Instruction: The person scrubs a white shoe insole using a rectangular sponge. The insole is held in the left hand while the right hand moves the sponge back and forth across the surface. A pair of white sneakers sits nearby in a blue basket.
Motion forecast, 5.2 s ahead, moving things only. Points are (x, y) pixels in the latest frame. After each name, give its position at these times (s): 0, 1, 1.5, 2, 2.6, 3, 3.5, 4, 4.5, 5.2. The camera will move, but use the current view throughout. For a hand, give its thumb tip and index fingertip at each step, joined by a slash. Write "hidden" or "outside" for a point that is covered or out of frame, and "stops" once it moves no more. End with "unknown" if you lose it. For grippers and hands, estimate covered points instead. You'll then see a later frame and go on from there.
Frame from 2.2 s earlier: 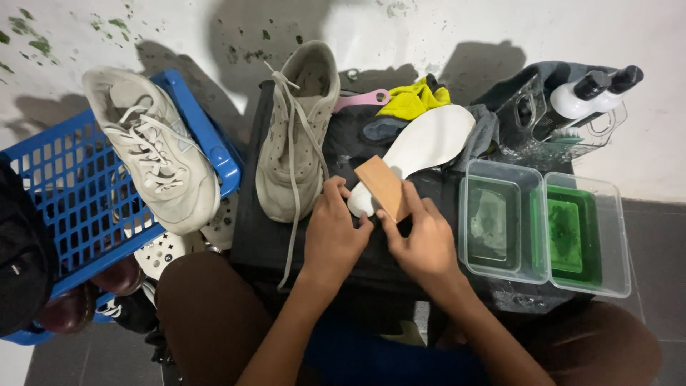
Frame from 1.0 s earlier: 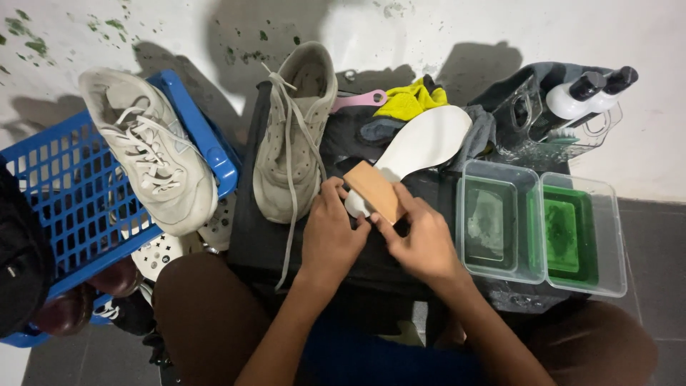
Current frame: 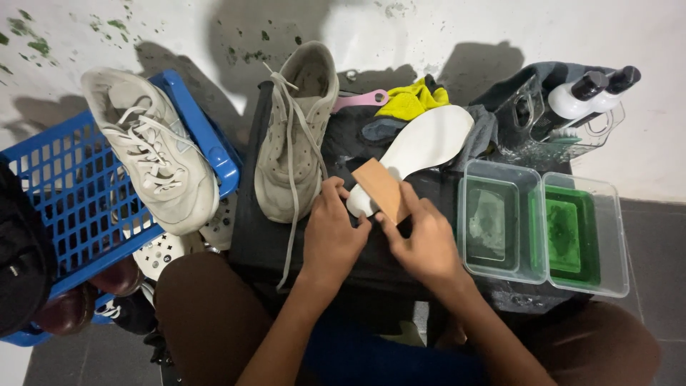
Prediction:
white shoe insole: (413, 154) (413, 156) (404, 161) (401, 173) stops

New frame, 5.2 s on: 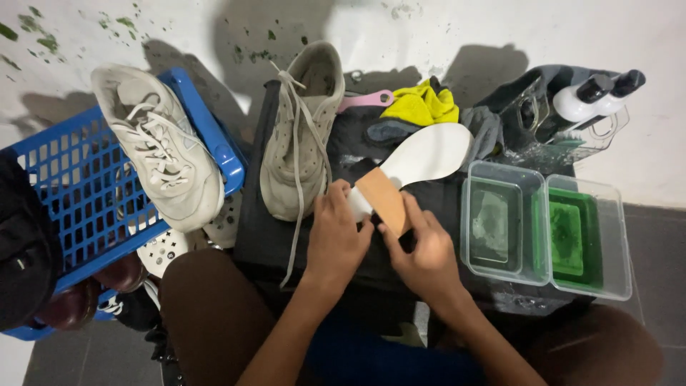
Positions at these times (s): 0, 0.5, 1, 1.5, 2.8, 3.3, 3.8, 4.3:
tan rectangular scrub brush: (384, 199) (389, 198) (394, 198) (394, 197) (391, 199) (387, 202) (396, 193) (401, 186)
white shoe insole: (406, 169) (405, 166) (405, 163) (405, 163) (406, 169) (400, 177) (398, 182) (397, 185)
left hand: (365, 220)/(349, 187) (362, 215)/(347, 185) (362, 210)/(349, 181) (362, 210)/(349, 182) (367, 226)/(353, 193) (362, 236)/(351, 208) (359, 239)/(345, 210) (356, 242)/(343, 213)
right hand: (380, 228)/(405, 191) (385, 226)/(409, 193) (387, 225)/(416, 194) (390, 223)/(417, 193) (385, 226)/(413, 195) (381, 227)/(407, 197) (389, 219)/(419, 189) (395, 212)/(424, 181)

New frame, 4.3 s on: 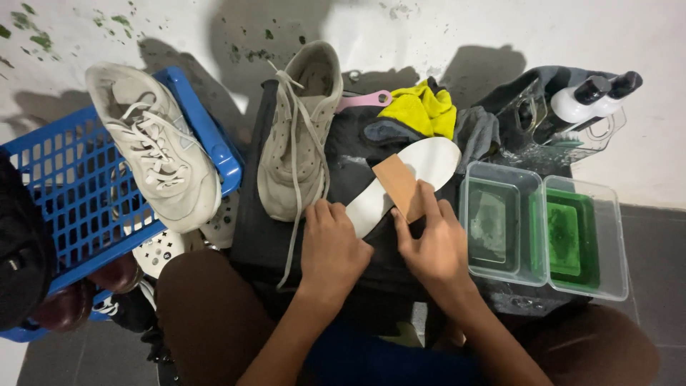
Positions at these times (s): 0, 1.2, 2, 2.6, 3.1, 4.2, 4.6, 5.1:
tan rectangular scrub brush: (399, 187) (397, 189) (385, 198) (387, 198) (379, 207) (389, 203) (392, 197) (383, 201)
left hand: (353, 242)/(340, 214) (354, 244)/(339, 215) (355, 244)/(340, 218) (353, 243)/(338, 214) (356, 245)/(338, 214) (359, 235)/(346, 201) stops
right hand: (393, 213)/(421, 182) (391, 215)/(421, 186) (382, 224)/(408, 193) (384, 224)/(411, 193) (374, 233)/(400, 201) (380, 227)/(409, 201) (388, 222)/(416, 192) (380, 229)/(407, 198)

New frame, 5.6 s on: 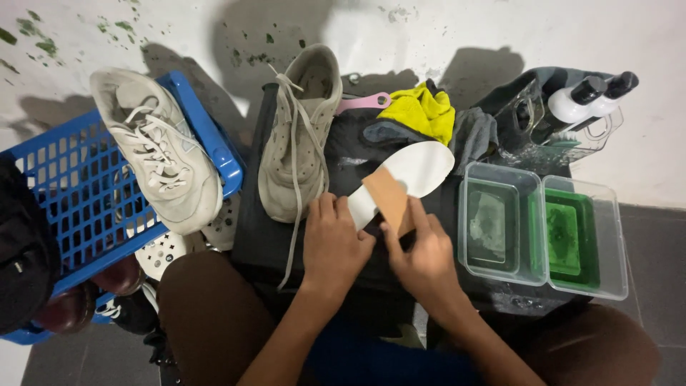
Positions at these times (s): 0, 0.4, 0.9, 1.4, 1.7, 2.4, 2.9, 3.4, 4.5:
right hand: (383, 223)/(409, 194) (372, 233)/(403, 202) (374, 234)/(406, 203) (390, 225)/(418, 195) (382, 226)/(414, 202) (397, 218)/(415, 186) (382, 231)/(400, 196) (386, 230)/(406, 194) (392, 227)/(415, 197)

